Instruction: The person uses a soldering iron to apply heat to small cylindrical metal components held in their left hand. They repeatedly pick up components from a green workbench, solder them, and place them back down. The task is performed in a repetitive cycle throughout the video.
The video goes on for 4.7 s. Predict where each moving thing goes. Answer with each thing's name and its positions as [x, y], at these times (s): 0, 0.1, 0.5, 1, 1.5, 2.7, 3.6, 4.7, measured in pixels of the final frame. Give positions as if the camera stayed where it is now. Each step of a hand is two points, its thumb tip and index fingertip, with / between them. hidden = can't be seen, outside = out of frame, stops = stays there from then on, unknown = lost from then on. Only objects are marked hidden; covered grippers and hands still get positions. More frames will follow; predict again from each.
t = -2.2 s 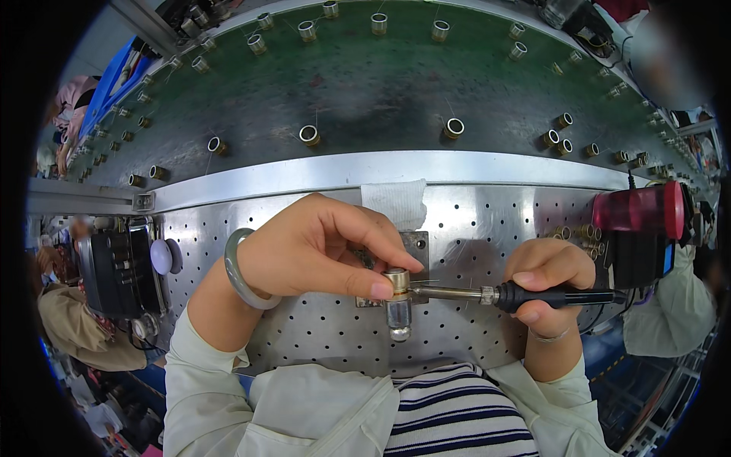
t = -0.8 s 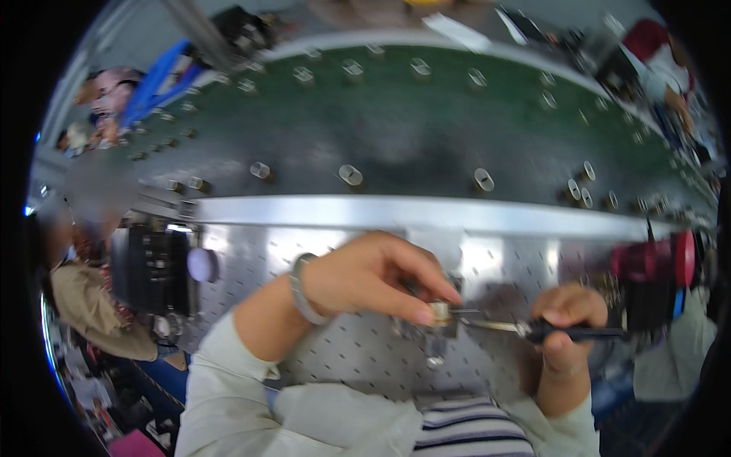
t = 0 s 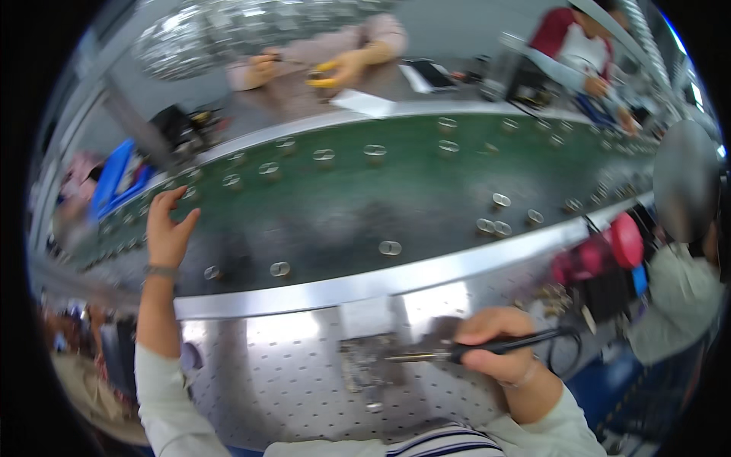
black-handled soldering iron: [474, 350] [497, 353] [519, 349] [510, 373] [472, 369] [485, 388] [487, 386] [494, 383]
small cylindrical metal component: [485, 227] [485, 227] [483, 225] [404, 366] [402, 387] [392, 384] [398, 382] [407, 380]
left hand: [200, 212]/[191, 188] [272, 211]/[272, 184] [486, 235]/[479, 219] [399, 372]/[413, 350] [394, 390]/[410, 377] [383, 398]/[383, 382] [385, 390]/[406, 368] [398, 394]/[402, 374]
right hand: [468, 361]/[470, 344] [473, 364]/[477, 347] [518, 354]/[520, 339] [524, 374]/[526, 357] [501, 372]/[508, 355] [478, 396]/[488, 375] [481, 399]/[492, 378] [492, 396]/[498, 370]

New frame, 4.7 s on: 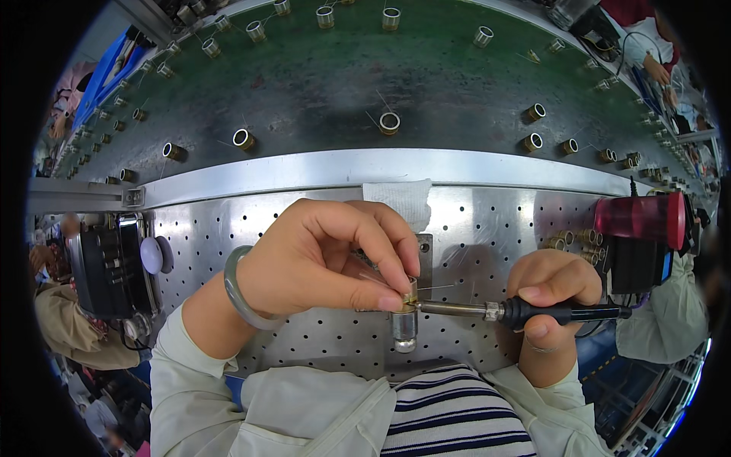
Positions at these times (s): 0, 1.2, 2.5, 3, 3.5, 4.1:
black-handled soldering iron: [520, 313] [526, 310] [558, 294] [554, 291] [571, 296] [547, 295]
small cylindrical metal component: [408, 294] [411, 294] [388, 198] hidden hidden hidden
small cylindrical metal component: [535, 113] [535, 113] [535, 113] [535, 113] [529, 102] [422, 292]
left hand: [391, 312]/[402, 284] [396, 308]/[429, 271] [377, 211]/[395, 175] [163, 92]/[150, 71] [514, 110]/[533, 92] [393, 302]/[425, 273]
right hand: [514, 331]/[529, 295] [514, 331]/[532, 300] [561, 305]/[570, 276] [540, 302]/[549, 273] [549, 297]/[562, 281] [539, 299]/[552, 278]

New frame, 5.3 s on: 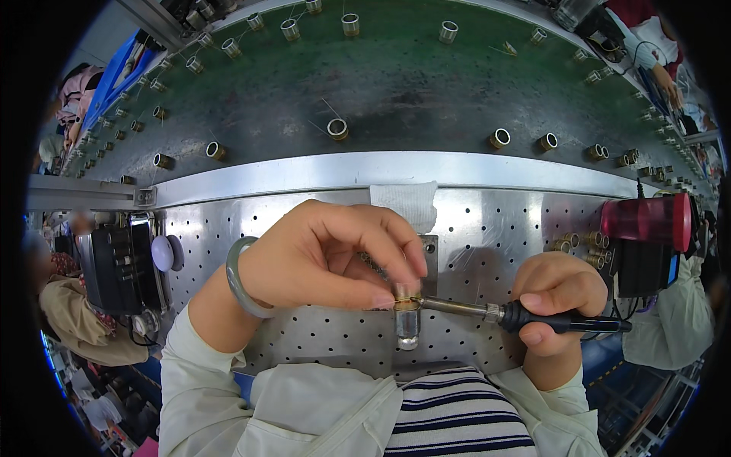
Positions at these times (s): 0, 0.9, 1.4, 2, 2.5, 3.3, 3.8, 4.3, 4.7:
black-handled soldering iron: [522, 318] [537, 308] [531, 310] [533, 310] [549, 301] [569, 285] [568, 321] [585, 321] [557, 298]
small cylindrical metal component: [407, 296] [411, 292] [420, 290] [422, 289] [429, 288] hidden hidden hidden hidden
small cylindrical metal component: [594, 152] [594, 152] [594, 152] [594, 152] [594, 152] [594, 152] [594, 152] [525, 171] [435, 282]
left hand: [388, 307]/[408, 282] [389, 301]/[421, 267] [403, 310]/[407, 288] [409, 296]/[432, 264] [413, 300]/[441, 263] [212, 70]/[201, 56] [574, 145]/[576, 119] [498, 175]/[498, 155] [417, 293]/[444, 262]
right hand: [506, 334]/[528, 305] [536, 321]/[551, 288] [521, 325]/[539, 294] [519, 330]/[539, 299] [540, 317]/[559, 287] [555, 294]/[566, 272] [539, 313]/[554, 305] [552, 322]/[575, 303] [550, 304]/[561, 283]

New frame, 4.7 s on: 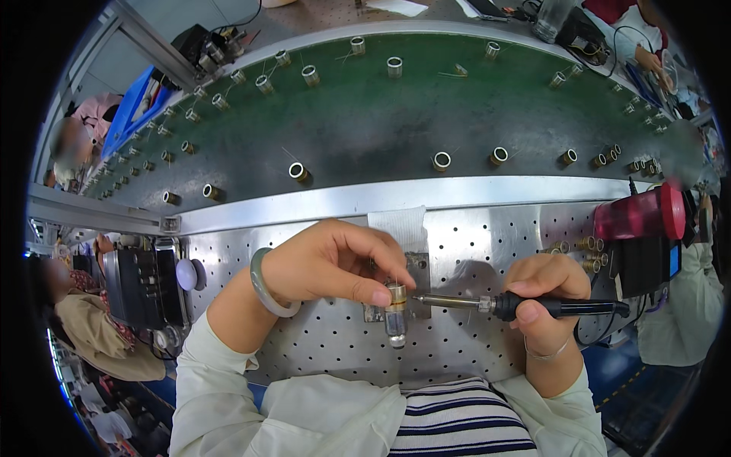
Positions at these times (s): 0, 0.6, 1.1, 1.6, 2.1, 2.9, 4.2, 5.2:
black-handled soldering iron: [516, 306] [505, 315] [505, 314] [507, 313] [525, 302] [516, 300] [667, 285] [662, 283]
small cylindrical metal component: [395, 296] [401, 297] [402, 296] [404, 298] [407, 297] [415, 296] hidden hidden
small cylindrical metal component: [598, 160] [598, 160] [598, 160] [598, 160] [598, 160] [598, 160] [598, 160] [576, 149]
left hand: [382, 306]/[407, 279] [388, 316]/[388, 293] [390, 316]/[390, 297] [390, 304]/[414, 278] [391, 308]/[416, 276] [399, 298]/[424, 276] [564, 253]/[579, 227] [572, 164]/[570, 147]
right hand: [509, 313]/[519, 292] [495, 326]/[510, 299] [494, 331]/[510, 301] [497, 332]/[512, 304] [518, 316]/[530, 289] [514, 315]/[526, 282] [684, 302]/[673, 288] [676, 295]/[667, 281]

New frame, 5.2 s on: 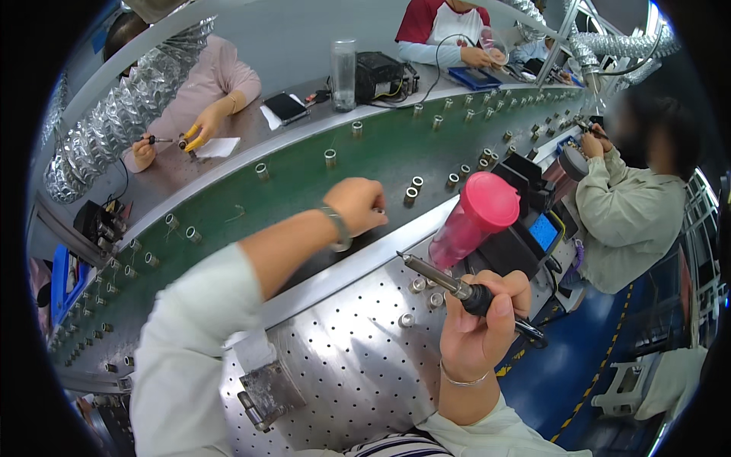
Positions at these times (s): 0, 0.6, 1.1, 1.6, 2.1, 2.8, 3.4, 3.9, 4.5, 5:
black-handled soldering iron: [476, 299] [331, 367] [329, 389] [326, 387] [323, 386] [325, 384] [333, 376] [328, 382] stops
small cylindrical metal component: [378, 211] [246, 394] [240, 395] [243, 394] [245, 394] [248, 394] [255, 391] stops
left hand: [384, 225]/[377, 210] [249, 396]/[264, 379] [252, 401]/[250, 385] [255, 409]/[247, 396] unknown
right hand: [503, 300]/[490, 289] [325, 370]/[333, 352] [329, 397]/[327, 378] [329, 400]/[323, 375] [325, 399]/[319, 375] [329, 399]/[324, 373] [335, 383]/[334, 359] [331, 393]/[327, 367] [337, 400]/[330, 375] [336, 403]/[329, 377]

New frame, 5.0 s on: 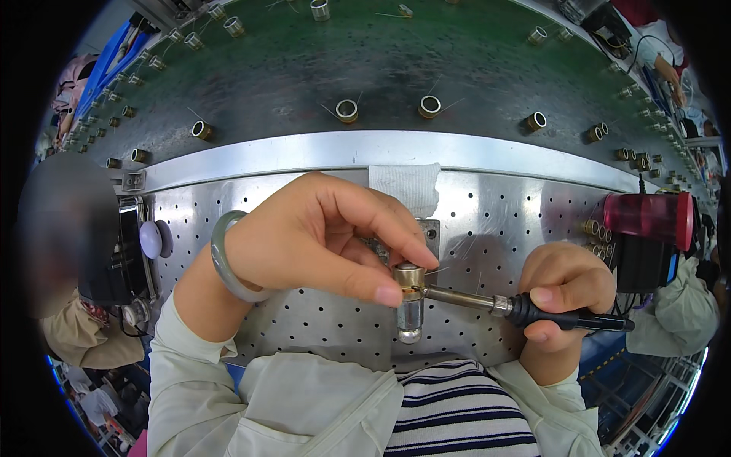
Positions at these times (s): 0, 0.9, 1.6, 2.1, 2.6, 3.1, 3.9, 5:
black-handled soldering iron: [527, 311] [531, 271] [644, 288] [581, 278] [526, 304] [512, 309] [513, 305] [530, 300]
small cylindrical metal component: [593, 134] [593, 134] [593, 134] [431, 245] [389, 285] [387, 283] [394, 284] [406, 282]
left hand: [391, 297]/[425, 257] [155, 99]/[145, 84] [568, 136]/[566, 112] [368, 248]/[391, 215] [375, 291]/[407, 261] [374, 301]/[376, 280] [377, 293]/[411, 260] [385, 294]/[414, 252]
right hand: [513, 335]/[539, 300] [539, 282]/[546, 256] [663, 298]/[644, 280] [581, 273]/[589, 257] [524, 311]/[538, 285] [500, 323]/[522, 289] [504, 325]/[523, 293] [524, 314]/[544, 278]

